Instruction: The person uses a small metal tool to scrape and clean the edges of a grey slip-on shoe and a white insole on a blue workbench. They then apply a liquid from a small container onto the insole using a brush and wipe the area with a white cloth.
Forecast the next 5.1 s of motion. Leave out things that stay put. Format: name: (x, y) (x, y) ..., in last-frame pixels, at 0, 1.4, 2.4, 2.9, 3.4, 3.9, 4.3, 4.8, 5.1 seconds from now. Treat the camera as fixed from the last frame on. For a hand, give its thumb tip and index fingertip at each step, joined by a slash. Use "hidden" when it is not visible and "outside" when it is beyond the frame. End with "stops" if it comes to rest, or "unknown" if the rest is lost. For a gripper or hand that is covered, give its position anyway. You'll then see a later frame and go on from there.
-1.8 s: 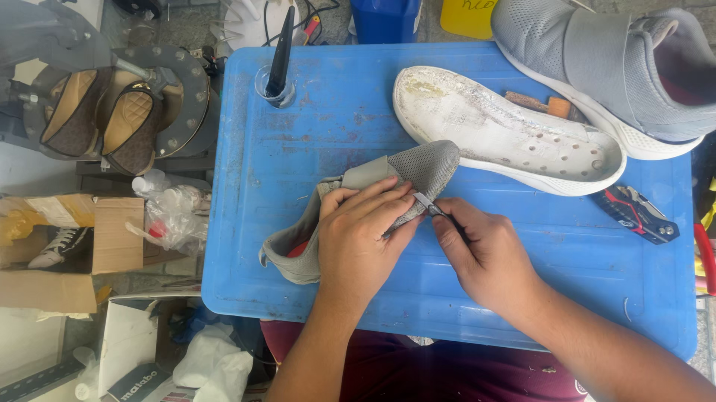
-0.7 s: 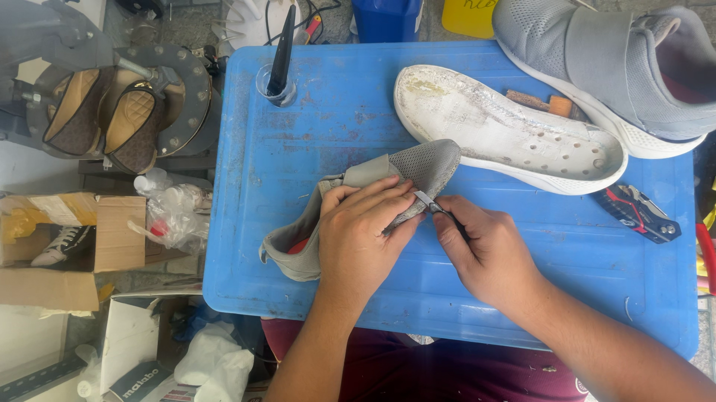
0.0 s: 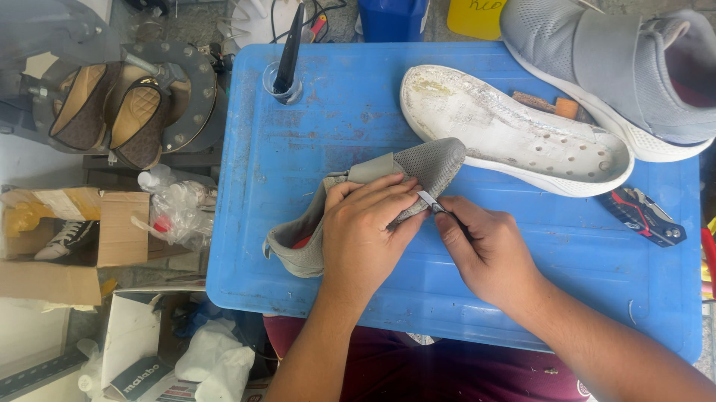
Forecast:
small metal scraping knife: (447, 217) (444, 215) (482, 197) (506, 177) (488, 185) (463, 201) (458, 203) (464, 198) (464, 202)
left hand: (422, 210)/(418, 192) (422, 213)/(411, 204) (432, 215)/(425, 188) (448, 190)/(442, 113) (429, 221)/(458, 122) (427, 215)/(436, 122) (425, 215)/(435, 123) stops
right hand: (442, 219)/(433, 206) (435, 220)/(437, 203) (467, 197)/(464, 202) (503, 175)/(488, 191) (489, 190)/(468, 189) (461, 204)/(444, 207) (455, 208)/(441, 207) (460, 202)/(447, 201) (456, 204)/(445, 201)

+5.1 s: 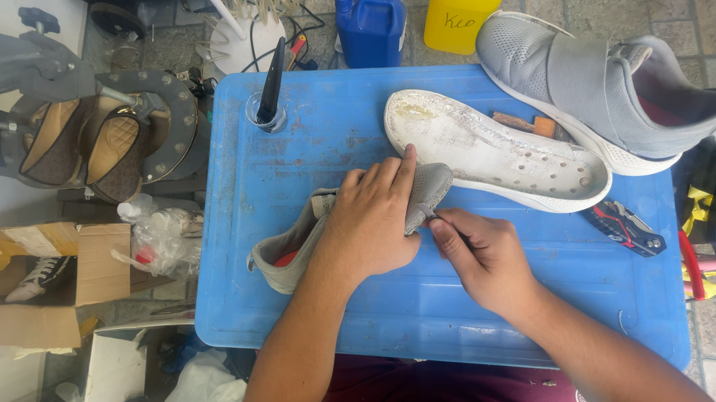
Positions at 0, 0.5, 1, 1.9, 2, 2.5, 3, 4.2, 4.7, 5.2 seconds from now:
small metal scraping knife: (444, 224) (442, 227) (441, 228) (439, 228) (441, 223) (440, 231) (442, 222) (439, 231) (436, 241) (441, 230)
left hand: (407, 238)/(407, 150) (406, 237)/(406, 148) (406, 238)/(406, 149) (409, 240)/(407, 150) (406, 238)/(406, 149) (410, 238)/(407, 150) (406, 236)/(406, 148) (417, 238)/(379, 152) (410, 239)/(384, 159) (408, 237)/(385, 158)
right hand: (436, 227)/(426, 224) (432, 229)/(423, 226) (431, 230)/(423, 229) (431, 231)/(423, 229) (436, 227)/(425, 224) (429, 235)/(424, 237) (437, 227)/(427, 227) (430, 233)/(422, 229) (425, 242)/(417, 230) (434, 232)/(424, 225)

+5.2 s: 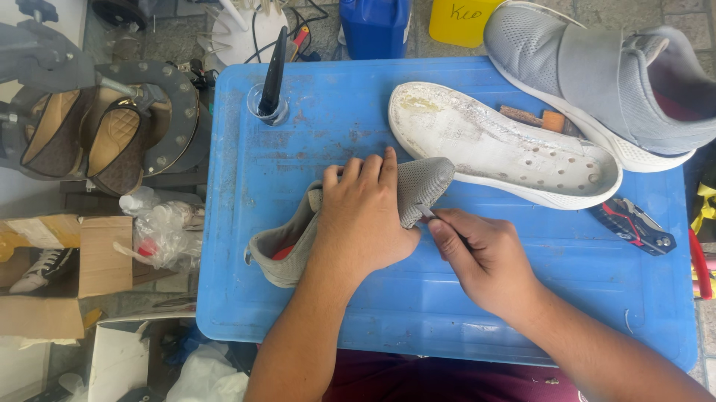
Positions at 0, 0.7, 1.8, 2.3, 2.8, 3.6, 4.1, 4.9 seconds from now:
grey slip-on shoe upper without sole: (349, 218) (349, 216) (350, 217) (350, 217) (352, 223) (366, 259) (368, 277) (366, 282)
small metal scraping knife: (443, 224) (438, 229) (437, 229) (439, 229) (447, 217) (447, 219) (437, 231) (430, 241)
left hand: (410, 232)/(386, 152) (409, 230)/(388, 152) (412, 229)/(388, 156) (408, 230)/(386, 157) (425, 219)/(386, 147) (413, 221)/(427, 141) (405, 238)/(412, 180) (401, 235)/(395, 182)
right hand: (435, 227)/(426, 220) (427, 233)/(419, 223) (427, 233)/(421, 225) (427, 232)/(422, 224) (436, 220)/(430, 207) (437, 223)/(430, 215) (426, 237)/(423, 233) (423, 247)/(416, 238)

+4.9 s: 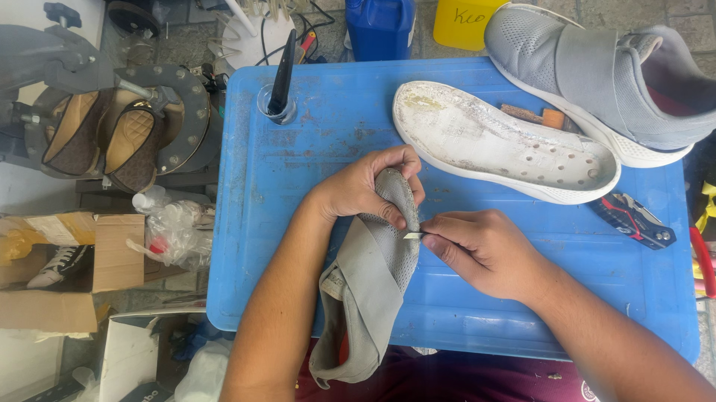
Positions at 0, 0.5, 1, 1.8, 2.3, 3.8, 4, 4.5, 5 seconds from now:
right hand: (428, 243)/(421, 234) (429, 234)/(426, 227) (428, 242)/(424, 237) (425, 248)/(430, 240) (420, 249)/(437, 250) (434, 239)/(429, 232) (427, 247)/(424, 238) (420, 247)/(440, 250) (423, 253)/(438, 251)

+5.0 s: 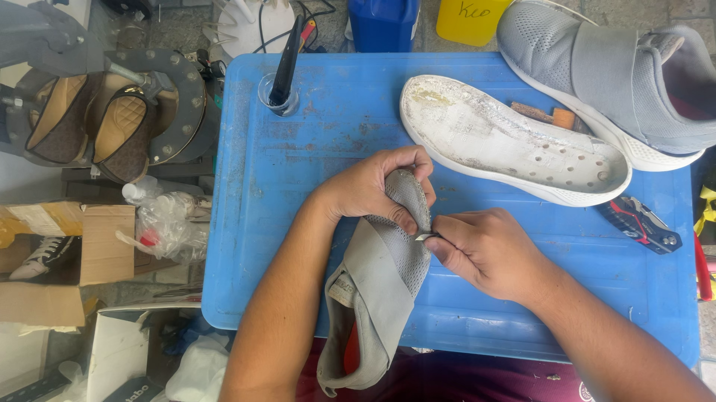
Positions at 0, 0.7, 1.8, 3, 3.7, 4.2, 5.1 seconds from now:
grey slip-on shoe upper without sole: (378, 279) (295, 230) stops
white shoe sole: (514, 141) (514, 141) (514, 141) (429, 194) (407, 258) stops
small metal scraping knife: (442, 238) (495, 167) (633, 89) (490, 202) (490, 176) (477, 171) (463, 202)
left hand: (417, 236)/(412, 184) (363, 215)/(347, 189) (448, 235)/(433, 190) (385, 144)/(458, 108) (429, 183)/(450, 156) (439, 190)/(451, 151) (434, 184)/(448, 166)
right hand: (429, 247)/(443, 245) (488, 176)/(467, 169) (628, 120)/(646, 74) (479, 232)/(475, 216) (484, 193)/(477, 170) (475, 181)/(467, 157) (461, 205)/(457, 190)

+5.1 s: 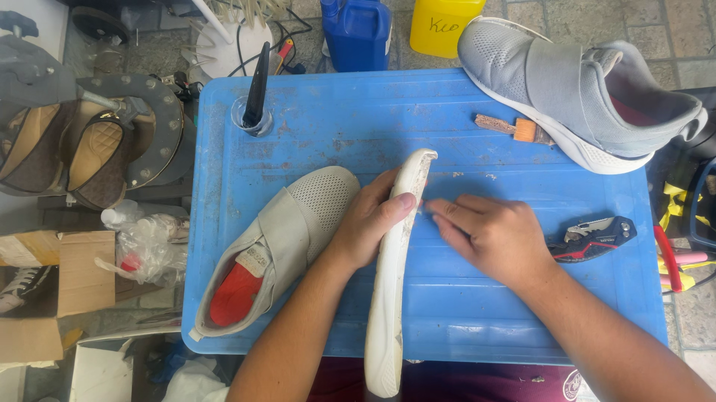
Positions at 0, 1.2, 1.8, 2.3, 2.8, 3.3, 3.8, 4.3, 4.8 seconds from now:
white shoe sole: (393, 271) (393, 267) (391, 260) (404, 267) (411, 273) (417, 280) (415, 285) (417, 286) (425, 285)
small metal scraping knife: (439, 216) (446, 223) (451, 211) (457, 210) (475, 186) (471, 191) (471, 193) (461, 203) (455, 206)
left hand: (409, 200)/(423, 181) (399, 194)/(428, 175) (386, 183)/(424, 167) (402, 189)/(440, 166) (382, 199)/(437, 158) (417, 194)/(420, 163) (421, 185)/(412, 186) (419, 188)/(413, 176) (413, 191)/(415, 165)
right hand: (438, 219)/(433, 204) (434, 228)/(428, 213) (441, 216)/(435, 197) (442, 213)/(450, 208) (474, 195)/(481, 180) (471, 203)/(473, 188) (470, 203)/(471, 188) (462, 214)/(465, 197) (466, 219)/(455, 202)

